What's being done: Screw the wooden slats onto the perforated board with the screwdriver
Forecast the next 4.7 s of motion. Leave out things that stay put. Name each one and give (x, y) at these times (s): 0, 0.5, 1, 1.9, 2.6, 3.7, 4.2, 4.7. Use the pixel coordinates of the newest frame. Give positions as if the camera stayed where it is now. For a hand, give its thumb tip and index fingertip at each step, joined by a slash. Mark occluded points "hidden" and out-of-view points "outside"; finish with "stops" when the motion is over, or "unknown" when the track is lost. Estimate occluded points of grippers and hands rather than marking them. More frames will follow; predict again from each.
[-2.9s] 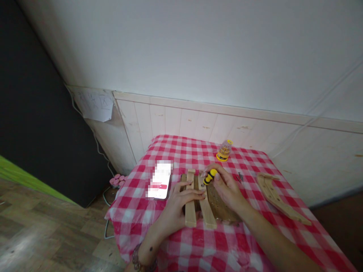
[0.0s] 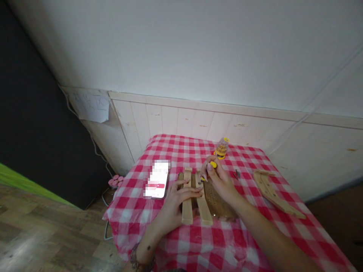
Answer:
yellow and black screwdriver: (209, 170) (207, 173) (208, 171) (205, 171) (207, 174) (213, 174) (210, 178) (213, 172)
right hand: (208, 164)/(204, 166) (211, 170)/(203, 168) (214, 163)/(198, 163) (201, 169)/(197, 169) (207, 171)/(204, 170) (208, 170)/(208, 179) (205, 179)/(205, 178) (206, 161)/(206, 175)

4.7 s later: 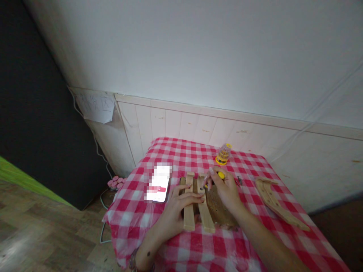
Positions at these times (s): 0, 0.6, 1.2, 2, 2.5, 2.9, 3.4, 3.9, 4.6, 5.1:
yellow and black screwdriver: (216, 178) (207, 182) (212, 179) (210, 177) (209, 179) stops
left hand: (201, 217)/(204, 202) (201, 216)/(204, 202) (201, 217)/(204, 202) (202, 218)/(205, 202) (201, 217)/(204, 202) (202, 217)/(204, 202) (202, 218)/(205, 202) (201, 217)/(204, 202) (203, 238)/(197, 190) (200, 221)/(202, 204)
right hand: (209, 167)/(209, 180) (209, 180)/(201, 179) (218, 170)/(205, 174) (206, 171)/(204, 172) (213, 176)/(204, 174) (205, 177)/(209, 176) unknown

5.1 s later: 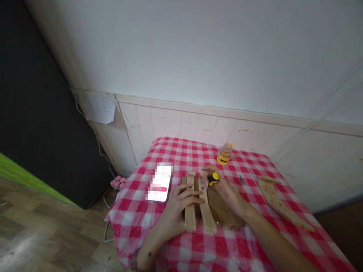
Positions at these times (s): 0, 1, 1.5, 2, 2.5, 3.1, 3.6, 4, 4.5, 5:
right hand: (219, 170)/(203, 176) (212, 177)/(200, 183) (213, 169)/(213, 172) (212, 177)/(200, 182) (207, 173)/(204, 172) (208, 172)/(209, 179) (215, 173)/(205, 180) (211, 179)/(199, 178) (206, 169)/(206, 176) (206, 173)/(202, 171)

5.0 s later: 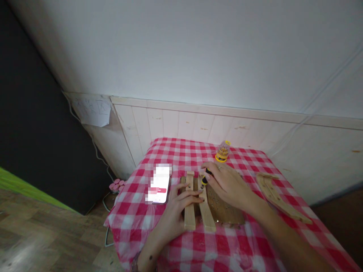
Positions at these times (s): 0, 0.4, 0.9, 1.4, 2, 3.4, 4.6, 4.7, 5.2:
right hand: (204, 172)/(200, 170) (205, 175)/(205, 175) (204, 166)/(206, 170) (208, 168)/(202, 175) (209, 169)/(198, 166) (204, 167)/(206, 172) (205, 168)/(213, 175) (205, 166)/(212, 173) (204, 168)/(204, 169)

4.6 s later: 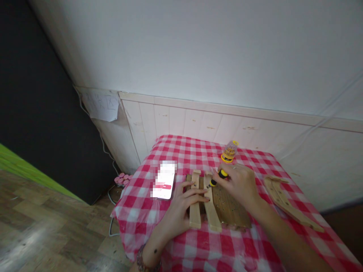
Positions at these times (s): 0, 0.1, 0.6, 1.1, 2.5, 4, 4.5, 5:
yellow and black screwdriver: (218, 178) (217, 177) (216, 174) (215, 176) (214, 177) hidden hidden (264, 180)
left hand: (206, 218)/(209, 203) (206, 217)/(209, 203) (206, 219)/(209, 203) (206, 218)/(208, 202) (205, 215)/(208, 202) (207, 219)/(195, 181) (207, 220)/(196, 183) (201, 213)/(203, 194)
right hand: (212, 167)/(219, 175) (212, 165)/(218, 173) (211, 167)/(210, 168) (212, 174)/(214, 173) (213, 173)/(206, 169) (213, 171)/(208, 172) (212, 170)/(207, 173) (254, 175)/(250, 171)

